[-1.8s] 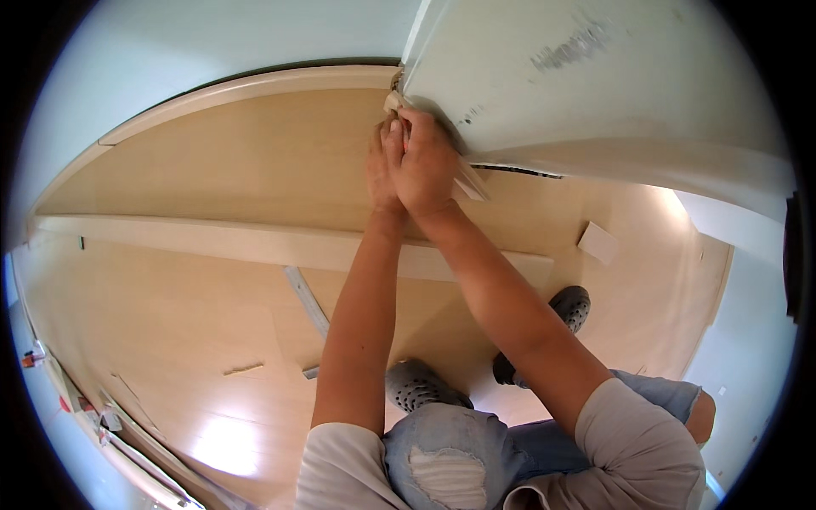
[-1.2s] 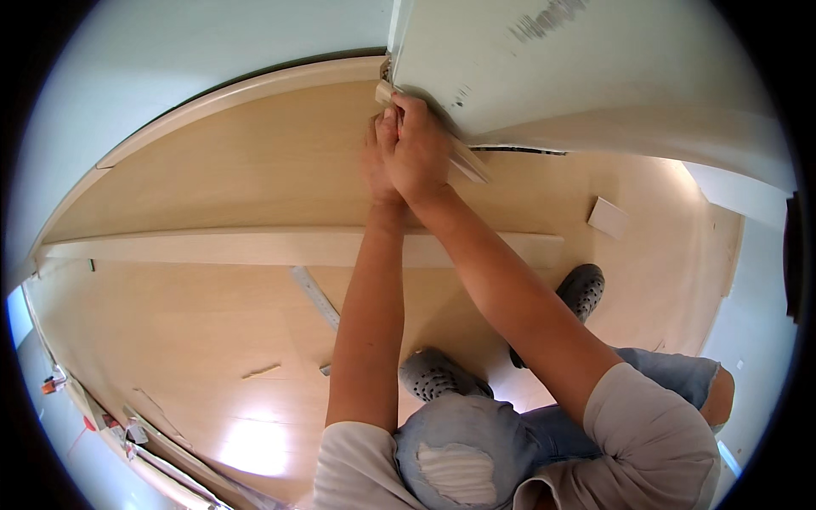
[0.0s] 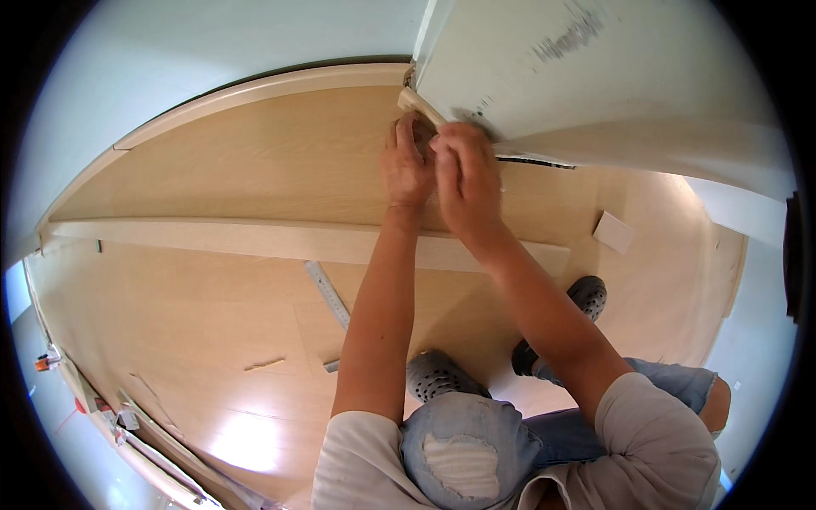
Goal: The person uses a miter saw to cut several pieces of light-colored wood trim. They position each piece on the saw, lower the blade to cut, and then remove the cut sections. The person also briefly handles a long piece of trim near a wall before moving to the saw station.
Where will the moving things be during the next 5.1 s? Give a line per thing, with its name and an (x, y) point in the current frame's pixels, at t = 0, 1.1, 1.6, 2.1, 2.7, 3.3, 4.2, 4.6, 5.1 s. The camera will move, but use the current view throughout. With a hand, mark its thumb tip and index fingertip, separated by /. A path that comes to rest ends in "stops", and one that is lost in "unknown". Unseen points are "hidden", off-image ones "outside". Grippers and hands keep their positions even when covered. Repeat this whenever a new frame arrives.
short wood trim piece: (435, 124) (417, 116) (395, 116) (381, 168) (281, 243) (236, 287) (213, 266) (364, 141) (399, 104)
small wood trim offcut: (615, 232) (615, 232) (615, 232) (615, 232) (585, 215) (460, 184) (471, 205) stops
left hand: (438, 136)/(416, 113) (383, 67)/(389, 81) (362, 77)/(363, 75) (403, 160)/(367, 142) (282, 243)/(273, 223) (237, 298)/(220, 290) (231, 281)/(213, 265) (376, 149)/(383, 145) (397, 127)/(391, 98)
right hand: (443, 150)/(443, 140) (418, 170)/(437, 175) (403, 182)/(408, 182) (427, 231)/(444, 222) (570, 230)/(577, 194) (462, 206)/(471, 164) (399, 220)/(416, 180) (359, 200)/(371, 192) (398, 157)/(408, 154)

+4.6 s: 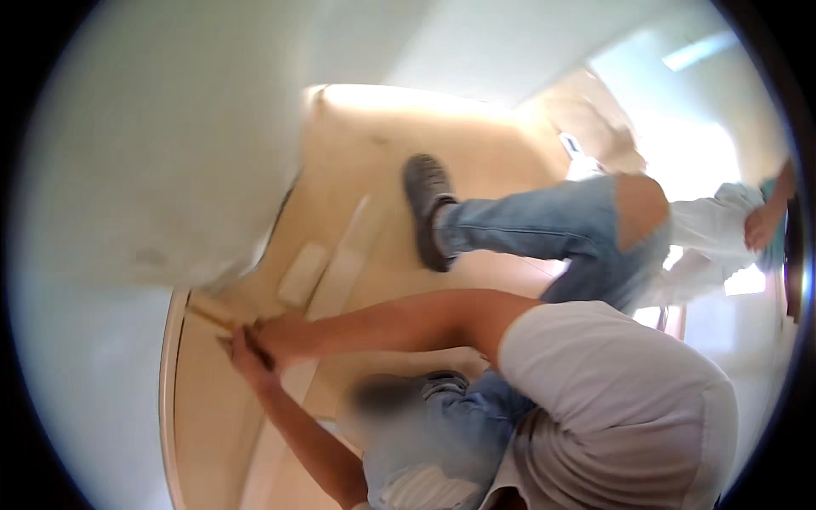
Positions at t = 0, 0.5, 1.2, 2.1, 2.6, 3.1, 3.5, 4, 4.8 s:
short wood trim piece: (229, 326) (213, 286) (221, 285) (222, 288) (210, 288) (212, 259) (213, 262) (216, 282) (218, 269)
medium-length wood trim board: (167, 389) (167, 389) (164, 377) (227, 427) (218, 422) stops
left hand: (238, 321)/(240, 311) (228, 298)/(207, 289) (179, 344)/(165, 341) (216, 400)/(209, 393) (213, 366)/(203, 361) (225, 269)/(197, 262) (220, 273)/(197, 265) (204, 278)/(192, 274) (203, 269)/(197, 264)
right hand: (269, 353)/(268, 340) (251, 307)/(253, 298) (250, 304)/(257, 294) (252, 303)/(257, 293) (243, 297)/(249, 285) (238, 275)/(241, 259) (239, 282)/(245, 270) (242, 298)/(248, 287) (246, 288)/(251, 272)

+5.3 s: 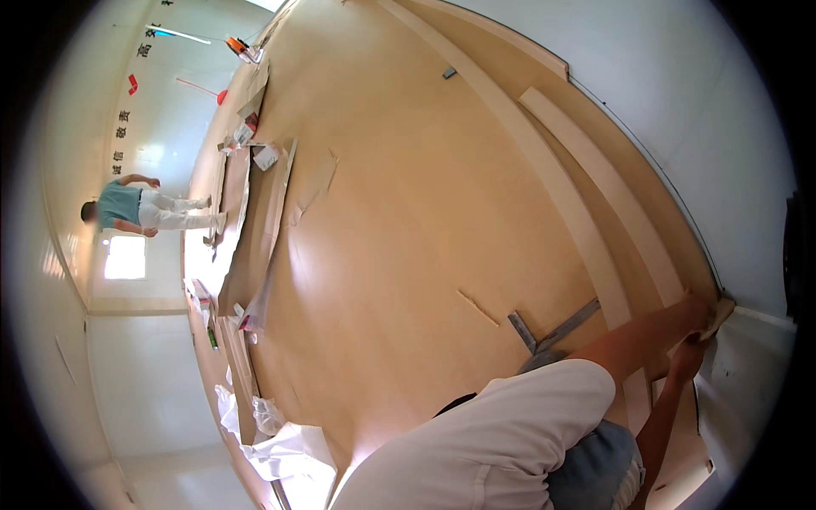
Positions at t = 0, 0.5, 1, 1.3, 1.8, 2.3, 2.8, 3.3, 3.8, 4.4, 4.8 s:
short wood trim piece: (714, 321) (704, 314) (704, 317) (704, 316) (699, 326) (700, 319) (699, 315) (699, 314) (699, 312) (699, 313) (695, 321)
small pencil: hidden hidden hidden hidden (687, 357) (700, 354) (698, 338) (698, 336) (697, 336) (697, 337) (677, 354)
left hand: (708, 329)/(708, 320) (705, 316)/(710, 306) (711, 316)/(715, 290) (712, 311)/(715, 292) stops
right hand: (698, 330)/(700, 338) (685, 334)/(686, 341) (684, 331)/(686, 340) (685, 332)/(687, 341) (692, 350)/(692, 349) (710, 338)/(707, 333) (705, 327)/(709, 330) (706, 327)/(709, 330) (705, 327)/(708, 329) (704, 328)/(706, 329) (684, 339)/(692, 337)

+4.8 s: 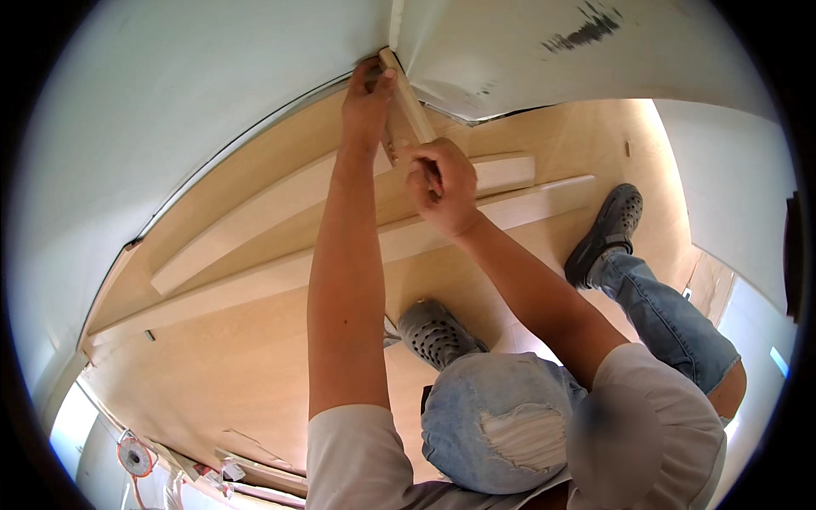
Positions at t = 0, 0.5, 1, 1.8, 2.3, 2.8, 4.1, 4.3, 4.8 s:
short wood trim piece: (408, 108) (398, 91) (418, 119) (406, 112) (412, 102) (414, 164) (338, 265) (344, 267) (382, 377)
small wood trim offcut: (502, 171) (502, 171) (502, 171) (494, 173) (604, 262) (539, 276) (539, 209) (557, 220) (722, 247)
long wood trim board: (298, 272) (298, 272) (298, 272) (298, 272) (298, 272) (298, 272) (273, 293) (269, 304) (217, 489)
small pencil: (432, 181) (413, 124) (467, 215) hidden hidden hidden hidden hidden hidden
left hand: (392, 72)/(378, 63) (391, 72)/(377, 65) (393, 70)/(381, 65) (381, 68)/(375, 67) (415, 151)/(429, 133) (459, 202)/(466, 198) (342, 275)/(332, 261) (353, 273)/(348, 257) (393, 409)/(380, 355)
right hand: (415, 162)/(413, 150) (401, 114)/(404, 99) (445, 204)/(443, 193) (512, 175)/(514, 151) (623, 260)/(623, 248) (556, 277)/(560, 259) (554, 206)/(549, 193) (577, 216)/(575, 205) (734, 263)/(741, 233)

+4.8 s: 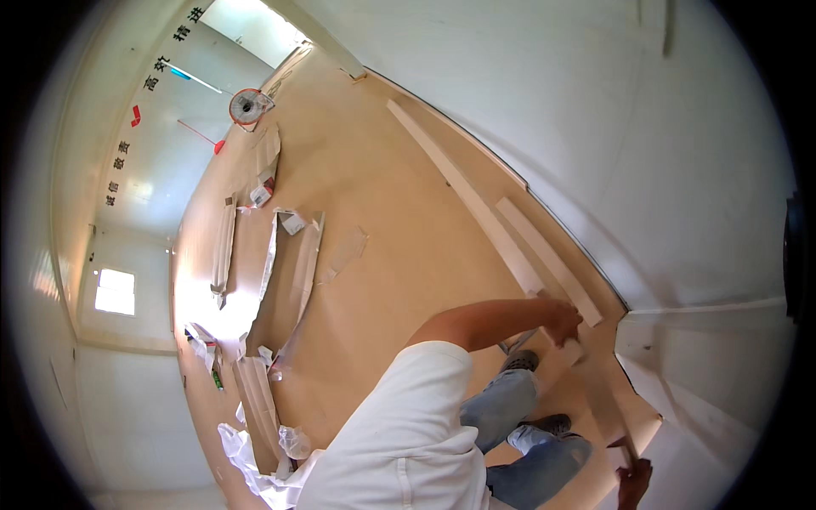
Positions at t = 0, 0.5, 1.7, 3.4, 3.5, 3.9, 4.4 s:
short wood trim piece: (566, 342) (450, 438) (212, 307) (209, 171) (211, 165) (215, 141) (225, 141)
small wood trim offcut: (625, 451) outside (148, 201) hidden hidden (233, 53) (235, 77)
long wood trim board: (533, 287) (396, 376) (214, 328) (209, 194) (210, 187) (226, 135) (234, 116)
left hand: (558, 348)/(568, 340) (439, 452)/(452, 440) (210, 319)/(216, 307) (211, 171)/(210, 173) (213, 165)/(211, 168) (216, 138)/(216, 142) (225, 138)/(229, 142)
right hand: (618, 475)/(632, 466) outside (150, 199)/(136, 180) unknown

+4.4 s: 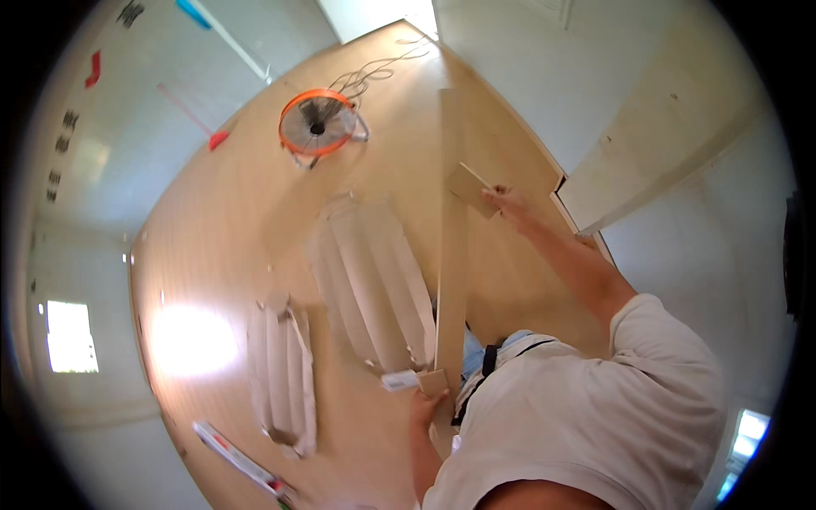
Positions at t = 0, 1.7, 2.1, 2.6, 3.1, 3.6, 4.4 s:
short wood trim piece: (433, 389) (345, 88) (342, 67) (363, 39) (360, 23) (353, 24) (347, 3)
small wood trim offcut: (476, 190) (479, 89) (456, 68) (444, 36) (437, 28) (430, 27) outside
long wood trim board: (450, 319) (364, 66) (369, 51) (381, 33) (373, 18) (369, 17) outside
left hand: (446, 393)/(436, 385) (349, 78)/(347, 86) (349, 62)/(344, 71) (368, 36)/(362, 44) (367, 20)/(362, 27) (359, 20)/(356, 28) (350, 0)/(342, 8)
right hand: (483, 193)/(484, 195) (480, 86)/(488, 92) (456, 66)/(464, 72) (445, 35)/(452, 39) (438, 27)/(444, 30) (429, 25)/(436, 27) outside

